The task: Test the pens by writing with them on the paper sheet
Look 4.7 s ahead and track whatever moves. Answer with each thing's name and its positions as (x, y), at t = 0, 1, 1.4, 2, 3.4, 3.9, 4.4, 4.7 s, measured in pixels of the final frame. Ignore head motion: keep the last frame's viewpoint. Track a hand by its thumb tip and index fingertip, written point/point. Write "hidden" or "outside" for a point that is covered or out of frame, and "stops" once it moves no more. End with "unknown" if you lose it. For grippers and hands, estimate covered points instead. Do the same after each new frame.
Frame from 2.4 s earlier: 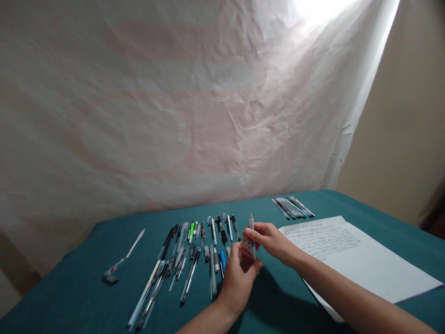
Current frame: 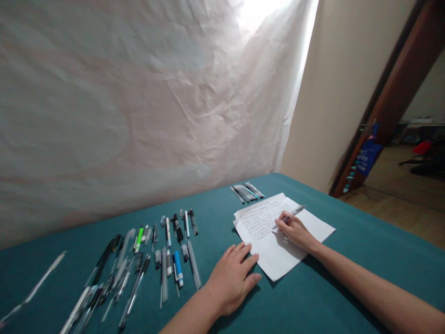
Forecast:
clear pen with dark cap: (289, 217) (288, 218) (288, 218) (289, 218) (288, 218) (289, 218) (292, 217) (277, 225)

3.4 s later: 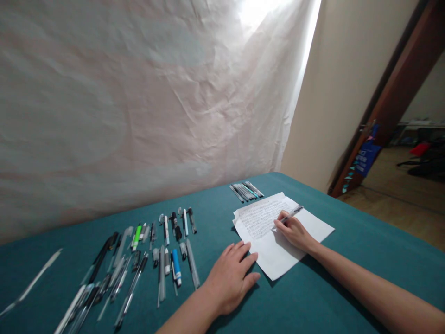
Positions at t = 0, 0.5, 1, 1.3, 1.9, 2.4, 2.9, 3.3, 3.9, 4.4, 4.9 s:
clear pen with dark cap: (288, 217) (288, 217) (289, 217) (269, 228) (192, 251) (198, 228) (193, 225) (194, 222) (220, 191) (221, 193) (218, 202)
right hand: (276, 221)/(281, 227) (277, 222)/(281, 228) (278, 219)/(280, 224) (261, 228)/(260, 228) (214, 246)/(205, 233) (220, 237)/(207, 222) (215, 229)/(200, 221) (215, 229)/(203, 221) (225, 193)/(220, 189) (229, 194)/(227, 190) (216, 206)/(215, 203)

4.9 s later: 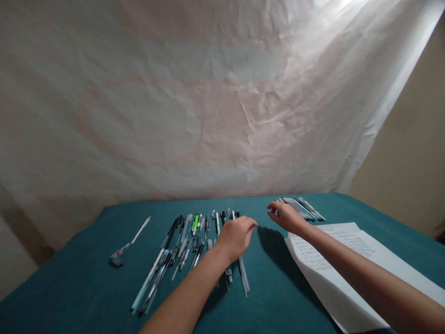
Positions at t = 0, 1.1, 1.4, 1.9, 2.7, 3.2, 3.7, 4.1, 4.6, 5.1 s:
translucent pen barrel: (243, 274) (259, 264) (266, 261) (278, 266) (269, 245) (253, 247) (237, 235) (232, 233) (238, 237) (233, 230)
thin black ink refill: hidden hidden hidden hidden (286, 269) (264, 254) (265, 238) (276, 236) (270, 239) (238, 228)
left hand: (255, 229)/(260, 228) (240, 245)/(241, 251) (245, 251)/(250, 256) (248, 255)/(252, 259) (250, 252)/(252, 259) (253, 244)/(252, 249) (226, 231)/(227, 233) (221, 233)/(223, 233) (226, 235)/(227, 235) (223, 231)/(225, 232)
right hand: (270, 214)/(268, 210) (255, 276)/(256, 278) (269, 272)/(261, 267) (280, 260)/(272, 248) (276, 255)/(270, 258) (261, 257)/(260, 264) (270, 245)/(266, 246) (277, 240)/(273, 244) (274, 242)/(270, 246) (281, 225)/(271, 219)

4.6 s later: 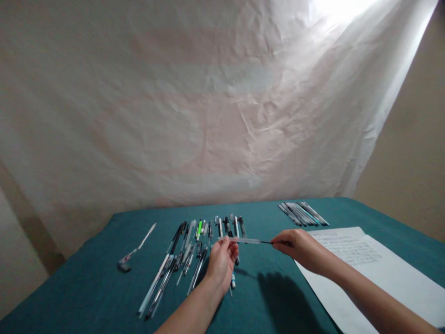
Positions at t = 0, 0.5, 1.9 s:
thin black ink refill: (271, 242) (241, 232) (245, 242)
right hand: (275, 245)/(272, 249) (279, 228)/(270, 222) (263, 254)/(256, 251)

